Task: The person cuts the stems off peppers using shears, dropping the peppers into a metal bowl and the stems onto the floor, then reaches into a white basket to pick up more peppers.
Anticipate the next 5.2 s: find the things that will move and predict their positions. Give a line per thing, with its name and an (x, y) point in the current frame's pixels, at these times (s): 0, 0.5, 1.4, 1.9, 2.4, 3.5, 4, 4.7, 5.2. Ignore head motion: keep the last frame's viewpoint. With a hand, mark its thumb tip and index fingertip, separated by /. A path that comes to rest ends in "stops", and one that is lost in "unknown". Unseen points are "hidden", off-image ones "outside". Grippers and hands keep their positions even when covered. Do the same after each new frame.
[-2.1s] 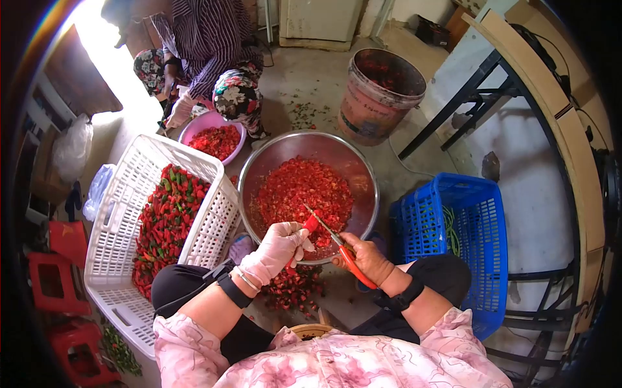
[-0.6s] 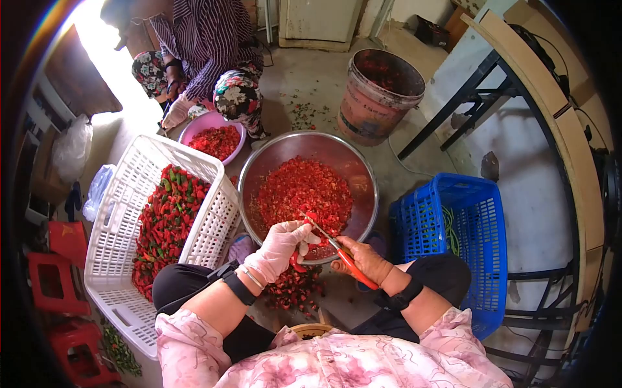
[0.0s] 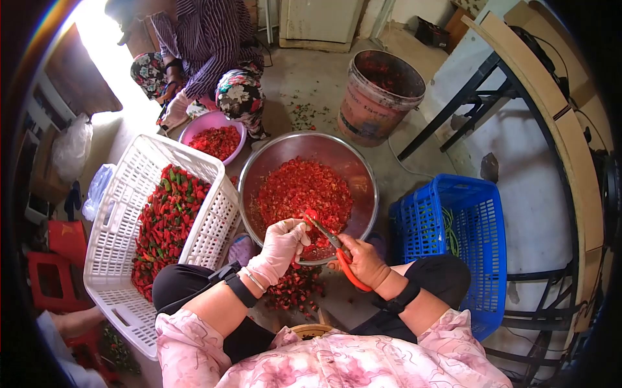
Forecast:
orange-handled shears: (338, 247) (340, 247) (342, 246) (339, 248) (339, 248) (337, 248) (349, 237) (335, 255) (328, 256)
red chili pepper: (308, 220) (306, 219) (305, 219) (308, 223) (304, 222) (299, 226) (295, 259) hidden hidden
red chili pepper: (294, 261) (295, 260) (292, 258) (294, 259) (294, 259) (291, 259) (286, 246) (280, 230) (282, 227)
left hand: (305, 225)/(309, 230) (303, 225)/(307, 230) (299, 221)/(306, 226) (303, 225)/(309, 231) (297, 222)/(304, 226) (297, 224)/(301, 231) (299, 256)/(298, 260) (268, 212)/(272, 209) (271, 210)/(276, 208)
right hand: (333, 260)/(338, 236) (336, 258)/(342, 236) (342, 253)/(333, 243) (335, 267)/(331, 245) (332, 266)/(336, 235) (332, 265)/(334, 243) (339, 249)/(343, 226) (333, 277)/(332, 247) (325, 279)/(326, 248)

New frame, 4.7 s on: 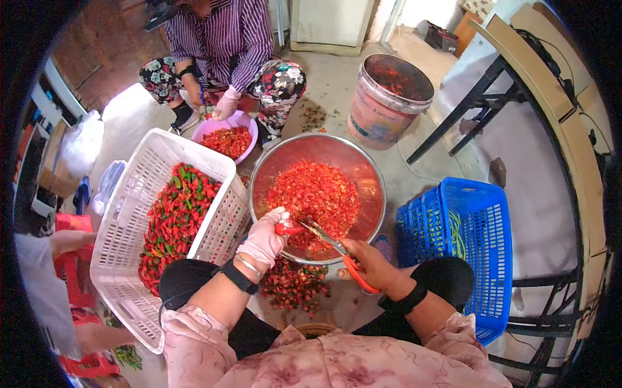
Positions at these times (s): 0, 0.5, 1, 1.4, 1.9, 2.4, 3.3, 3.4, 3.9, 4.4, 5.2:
red chili pepper: (289, 229) (291, 225) (303, 216) (320, 221) (320, 228) (319, 229) (320, 228) stops
left hand: (277, 211)/(282, 208) (281, 208)/(286, 206) (303, 213)/(304, 215) (316, 227)/(320, 222) (315, 227)/(319, 229) (316, 227)/(319, 229) (318, 232)/(318, 238) (318, 234)/(316, 242) (314, 226)/(318, 233) (313, 227)/(318, 234) (317, 229)/(323, 233)
right hand: (340, 275)/(340, 245) (333, 277)/(334, 247) (345, 266)/(344, 243) (340, 260)/(336, 243) (340, 262)/(339, 240) (341, 266)/(343, 239) (347, 266)/(351, 239) (347, 266)/(352, 238) (342, 264)/(342, 240) (338, 266)/(344, 244) (345, 265)/(341, 246)

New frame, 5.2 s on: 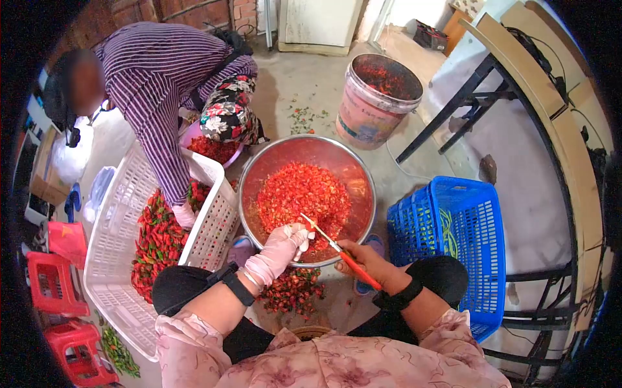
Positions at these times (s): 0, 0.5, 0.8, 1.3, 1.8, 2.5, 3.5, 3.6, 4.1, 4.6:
orange-handled shears: (338, 249) (341, 248) (340, 250) (339, 248) (340, 248) (341, 247) (352, 231) (352, 229) (338, 242) (320, 243)
red chili pepper: (308, 227) (307, 224) (310, 227) (309, 222) (313, 225) (304, 221) (306, 264) hidden hidden hidden
left hand: (307, 232)/(313, 236) (303, 229)/(307, 235) (307, 230)/(311, 238) (305, 228)/(309, 232) (308, 230)/(314, 234) (300, 225)/(306, 230) (304, 265)/(301, 266) (303, 275)/(298, 270) (304, 279)/(301, 271) (112, 248)/(119, 246)
right hand: (336, 268)/(331, 249) (339, 265)/(333, 247) (339, 267)/(331, 251) (337, 264)/(332, 255) (339, 267)/(331, 247) (340, 264)/(332, 250) (347, 248)/(344, 233) (346, 247)/(344, 231) (332, 249)/(334, 248) (315, 250)/(317, 251)

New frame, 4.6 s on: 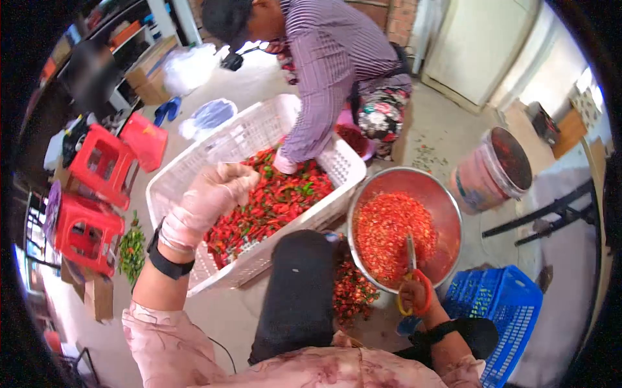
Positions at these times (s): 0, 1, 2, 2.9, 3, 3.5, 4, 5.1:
orange-handled shears: (413, 275) (400, 262) (399, 270) (397, 269) (395, 270) (396, 272) (401, 278) (399, 280)
handful of red chili peppers: hidden hidden (270, 213) (259, 213) (261, 215) (262, 211) (237, 193) (267, 210)
left hand: (255, 181)/(258, 183) (262, 201)/(258, 195) (275, 214)/(271, 209) (263, 214)/(258, 209) (267, 215)/(264, 212) (265, 209)/(268, 205) (240, 192)/(237, 185) (273, 199)/(274, 204)
right hand: (406, 278)/(406, 279) (400, 265)/(396, 270) (402, 269)/(397, 276) (397, 269)/(393, 277) (397, 269)/(393, 278) (397, 272)/(392, 278) (402, 282)/(396, 285) (403, 281)/(395, 285)

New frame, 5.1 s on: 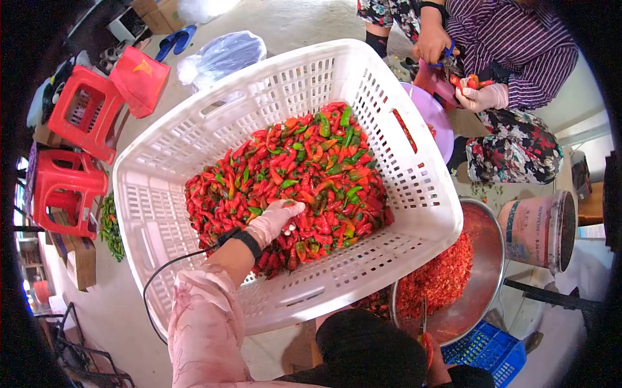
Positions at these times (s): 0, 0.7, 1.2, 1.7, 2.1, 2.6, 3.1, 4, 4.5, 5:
handful of red chili peppers: (290, 219) (269, 213) (279, 180) (303, 247) (261, 189) (257, 203) (291, 193) (312, 218) (317, 232) (317, 229)
left hand: (303, 206)/(301, 210) (267, 196)/(272, 199) (282, 185)/(279, 166) (297, 252)/(325, 231) (262, 191)/(263, 184) (264, 216)/(258, 200) (302, 196)/(295, 190) (321, 222)/(309, 214) (315, 236)/(322, 226) (317, 228)/(329, 215)
right hand: (428, 335)/(419, 335) (426, 334)/(417, 337) (425, 335)/(417, 338) (425, 334)/(414, 337) (425, 334)/(414, 338) (425, 335)/(416, 338) (425, 335)/(417, 338) (423, 336)/(415, 339) (415, 340)/(414, 336) (413, 342)/(415, 337)

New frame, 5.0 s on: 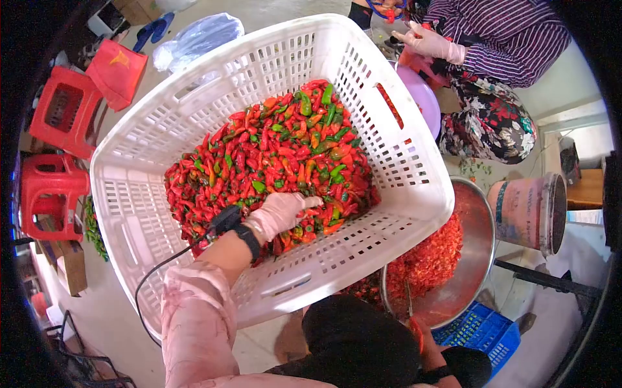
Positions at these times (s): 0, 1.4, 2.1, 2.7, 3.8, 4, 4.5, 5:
handful of red chili peppers: (300, 211) (273, 201) (300, 208) (255, 177) (268, 188) (267, 198) (278, 206) (265, 182)
left hand: (301, 210)/(313, 197) (282, 199)/(277, 198) (298, 210)/(307, 202) (264, 179)/(264, 169) (282, 185)/(280, 185) (277, 175)/(276, 185) (288, 190)/(290, 200) (280, 180)/(275, 180)

